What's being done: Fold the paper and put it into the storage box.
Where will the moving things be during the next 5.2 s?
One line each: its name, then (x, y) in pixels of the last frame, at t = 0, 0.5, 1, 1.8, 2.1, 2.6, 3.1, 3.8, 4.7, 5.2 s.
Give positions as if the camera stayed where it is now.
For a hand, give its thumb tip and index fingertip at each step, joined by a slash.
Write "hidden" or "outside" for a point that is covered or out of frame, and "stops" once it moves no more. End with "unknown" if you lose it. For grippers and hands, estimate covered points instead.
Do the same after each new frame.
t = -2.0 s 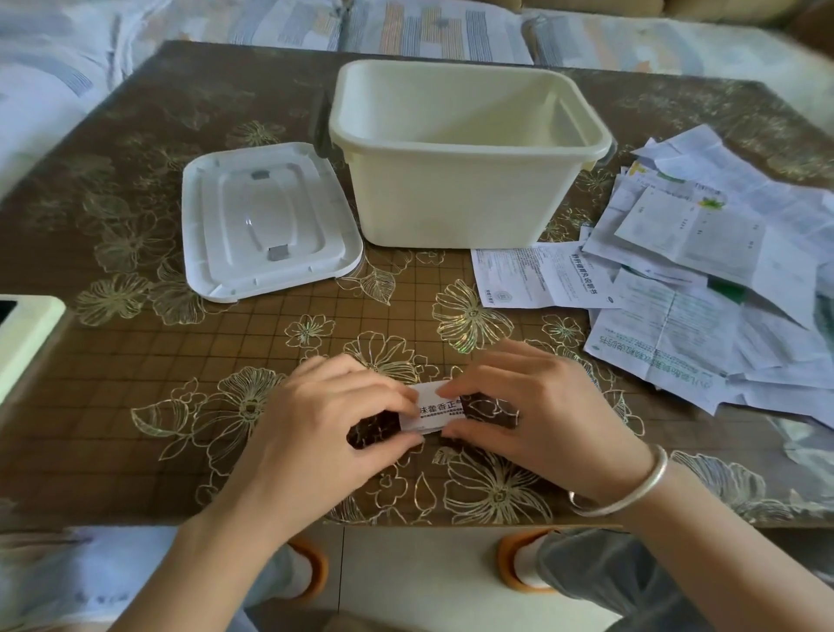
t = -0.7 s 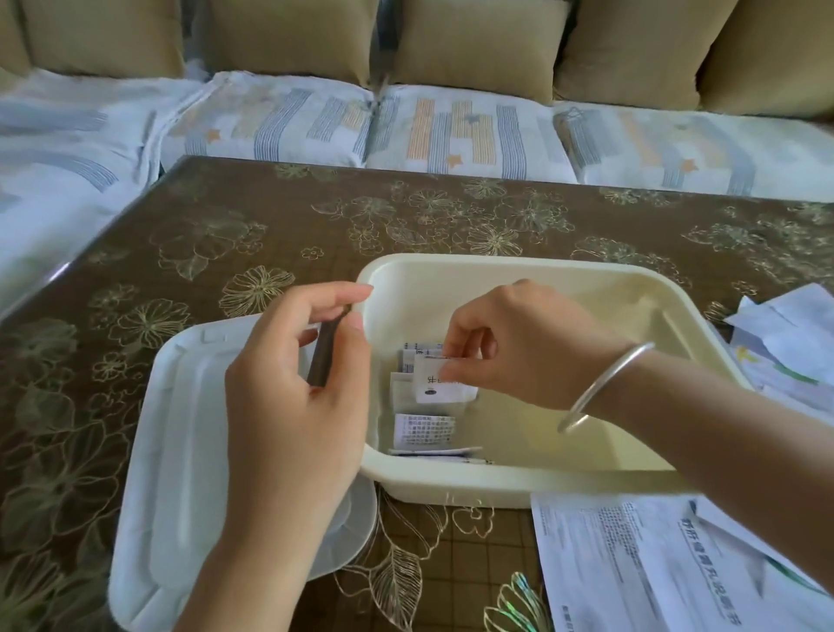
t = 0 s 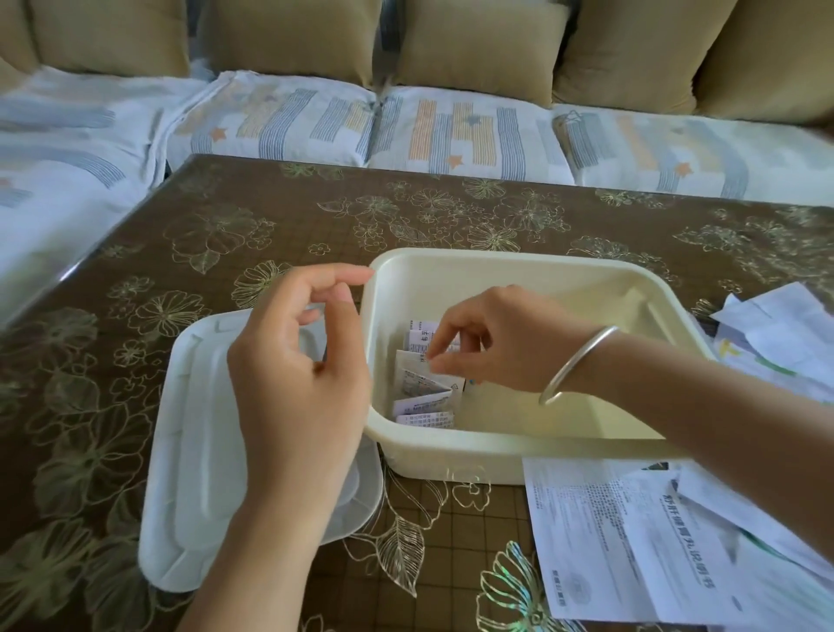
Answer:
white leaflet with black title: (632, 541) (632, 541) (633, 580) outside outside outside outside outside outside outside
left hand: (342, 288)/(370, 272) (442, 464)/(477, 444) outside outside outside outside outside outside outside outside
right hand: (424, 361)/(429, 358) (684, 559)/(714, 563) outside outside outside outside outside outside outside outside

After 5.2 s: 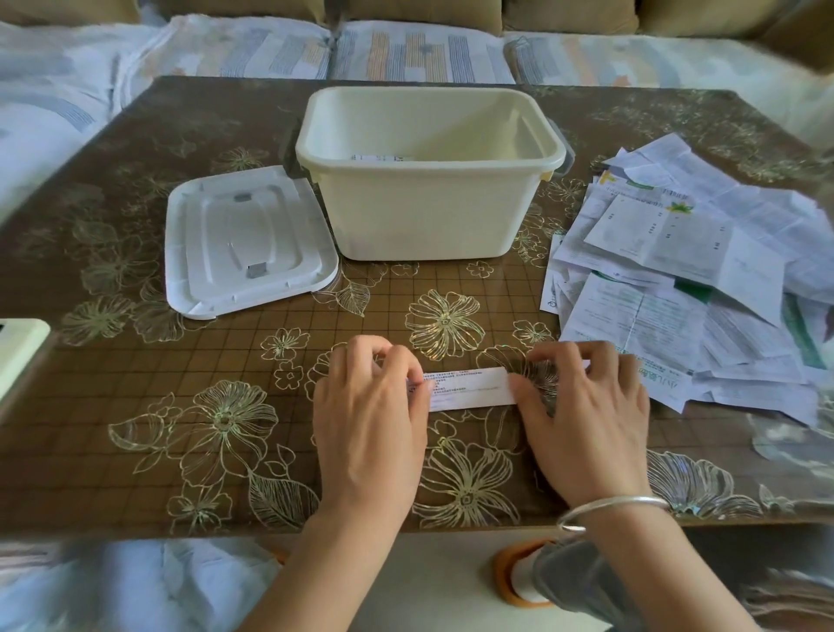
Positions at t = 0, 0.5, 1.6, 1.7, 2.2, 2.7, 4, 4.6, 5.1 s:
white leaflet with black title: (463, 388) (444, 391) (449, 386) (453, 385) (418, 388) (420, 391) (368, 155) (348, 180) (351, 175)
left hand: (427, 387)/(414, 385) (419, 396)/(408, 382) (461, 395)/(447, 372) (458, 395)/(446, 370) (435, 407)/(426, 345) (419, 398)/(408, 382) (301, 86)/(319, 83) stops
right hand: (510, 377)/(531, 358) (454, 384)/(469, 376) (443, 373)/(482, 383) (473, 337)/(470, 379) (480, 431)/(428, 398) (474, 361)/(462, 357) (365, 177)/(376, 169) (345, 201)/(359, 189) (351, 174)/(363, 174)

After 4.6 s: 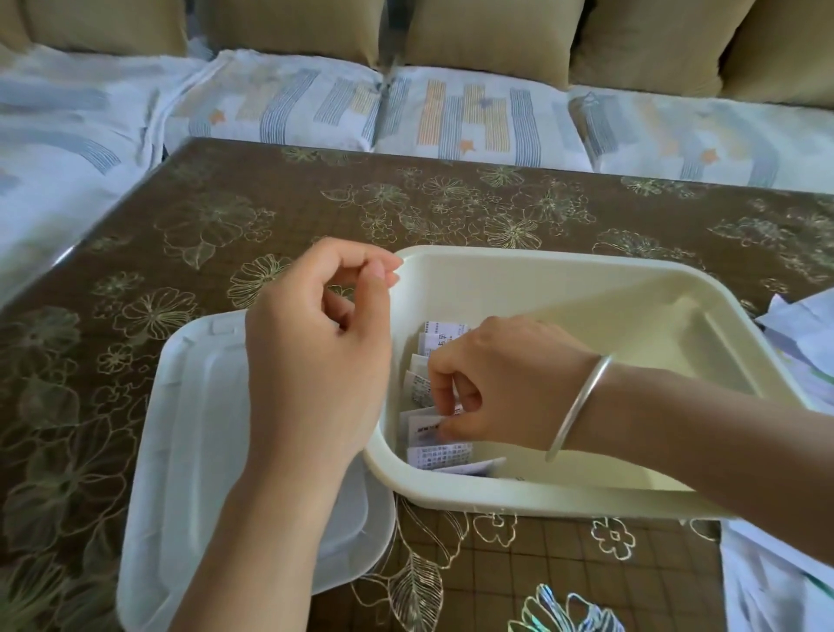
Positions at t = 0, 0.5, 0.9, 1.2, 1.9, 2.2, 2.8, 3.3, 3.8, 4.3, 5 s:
leaflet with green header and green print: outside outside outside outside outside (645, 620) outside (545, 627) outside outside outside
left hand: (376, 264)/(406, 269) (369, 263)/(403, 261) (374, 275)/(414, 272) outside outside outside outside outside outside outside outside
right hand: (416, 422)/(438, 400) (427, 375)/(447, 377) (716, 427)/(724, 449) outside outside outside outside outside outside outside outside

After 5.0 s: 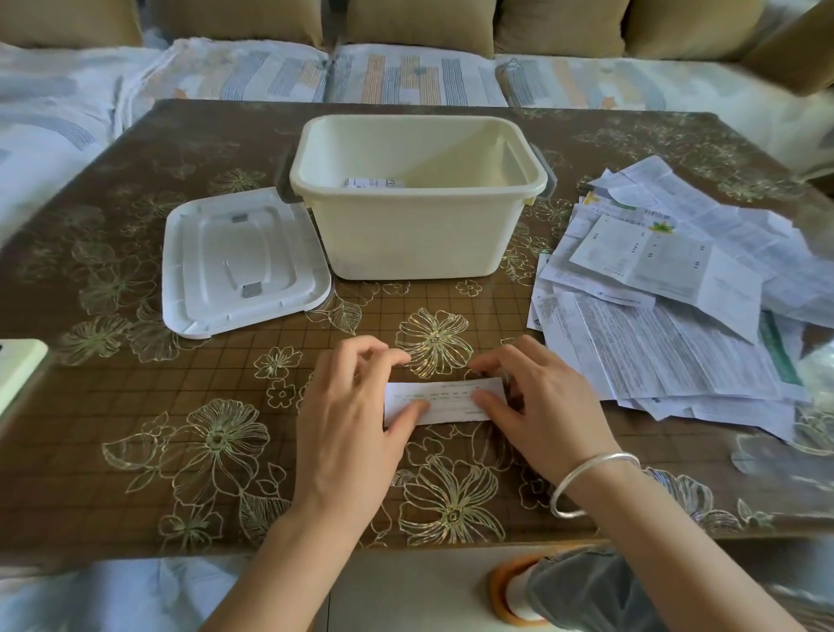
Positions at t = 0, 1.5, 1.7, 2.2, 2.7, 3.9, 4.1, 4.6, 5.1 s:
leaflet with green header and green print: (444, 400) (443, 371) (428, 347) (393, 134) (363, 189) (338, 197) (350, 199) (350, 199) hidden
large white leaflet with dense text: (658, 348) (658, 348) (658, 348) (658, 348) (658, 348) (658, 348) (658, 348) (658, 348) (606, 363)
left hand: (422, 406)/(404, 365) (425, 383)/(423, 375) (407, 353)/(414, 341) (282, 129)/(294, 124) (281, 146)/(297, 131) (279, 143)/(299, 132) (278, 141)/(299, 132) (286, 150)/(309, 146) (504, 338)/(527, 329)
right hand: (471, 392)/(471, 366) (426, 373)/(441, 347) (427, 349)/(418, 320) (405, 143)/(405, 130) (365, 188)/(361, 191) (330, 219)/(357, 203) (346, 194)/(369, 197) (488, 124)/(480, 130) (546, 416)/(561, 346)

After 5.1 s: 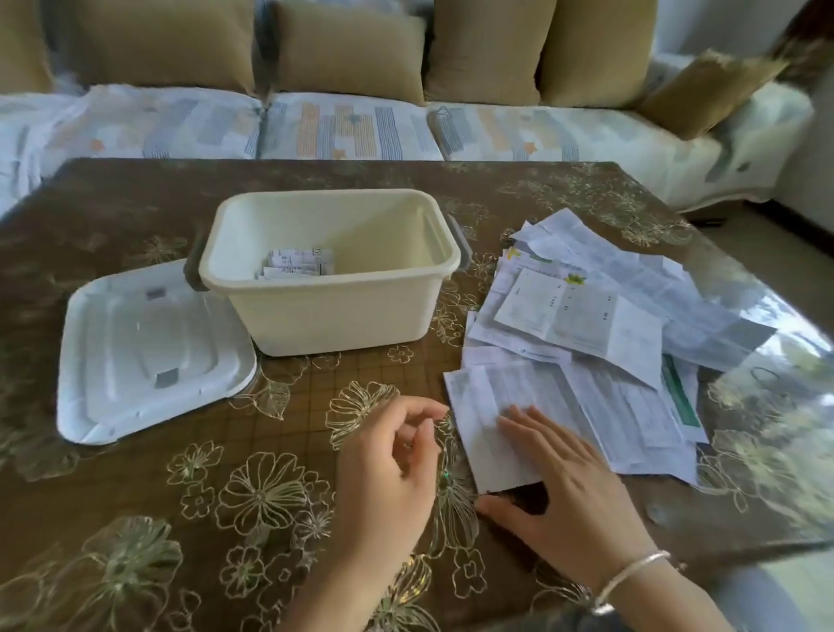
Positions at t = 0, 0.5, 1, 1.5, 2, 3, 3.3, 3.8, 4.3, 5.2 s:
large white leaflet with dense text: (534, 420) (442, 426) (398, 475) (380, 471) (388, 477) (389, 462) (387, 466) (389, 465) (391, 460) (358, 479)
narrow white printed leaflet: (457, 397) (408, 387) (442, 415) stops
left hand: (428, 420)/(448, 412) (294, 491)/(327, 434) (354, 562)/(347, 521) (332, 524)/(289, 550) (336, 529)/(346, 516) (339, 482)/(327, 480) (336, 491)/(314, 450) (349, 507)/(341, 482) (369, 517)/(363, 474) (307, 539)/(310, 517)
right hand: (472, 499)/(489, 413) (433, 517)/(404, 474) (436, 520)/(421, 516) (402, 520)/(407, 465) (404, 531)/(388, 503) (391, 488)/(395, 452) (389, 486)/(388, 442) (381, 487)/(401, 444) (377, 439)/(384, 471) (338, 532)/(334, 506)

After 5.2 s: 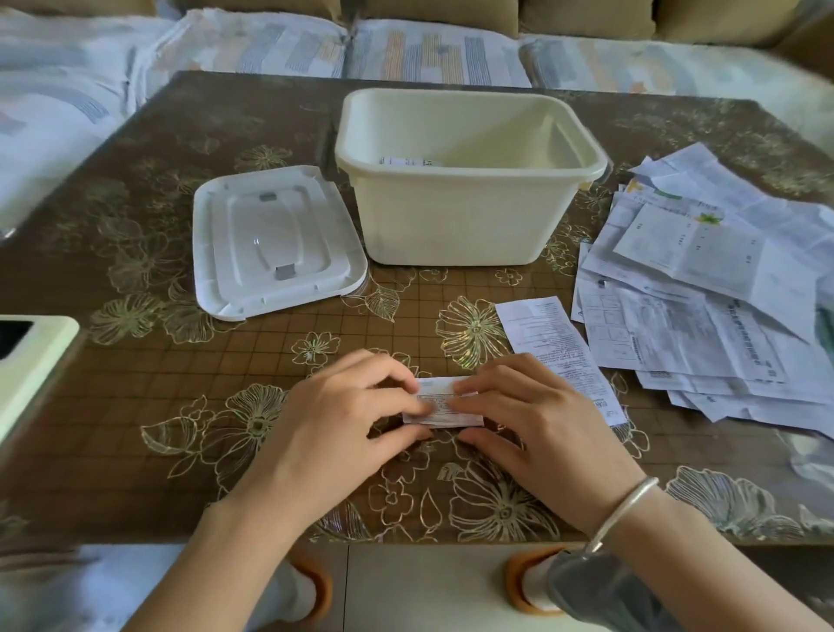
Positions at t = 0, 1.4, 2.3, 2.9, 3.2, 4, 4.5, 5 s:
large white leaflet with dense text: (442, 401) (423, 173) (468, 148) (435, 179) (413, 198) (415, 176) (417, 157) hidden
narrow white printed leaflet: (558, 354) (558, 354) (558, 354) (558, 354) (558, 354) (558, 354) (547, 378) (501, 375)
left hand: (427, 427)/(426, 411) (326, 128)/(344, 113) (387, 160)/(409, 180) (386, 170)/(409, 177) (390, 174)/(401, 192) (406, 100)/(452, 115) (505, 347)/(530, 331) (491, 359)/(462, 298)
right hand: (459, 426)/(449, 404) (425, 170)/(424, 165) (470, 145)/(461, 150) (414, 148)/(418, 152) (400, 179)/(408, 175) (501, 85)/(487, 79) (566, 344)/(584, 322) (528, 370)/(546, 375)

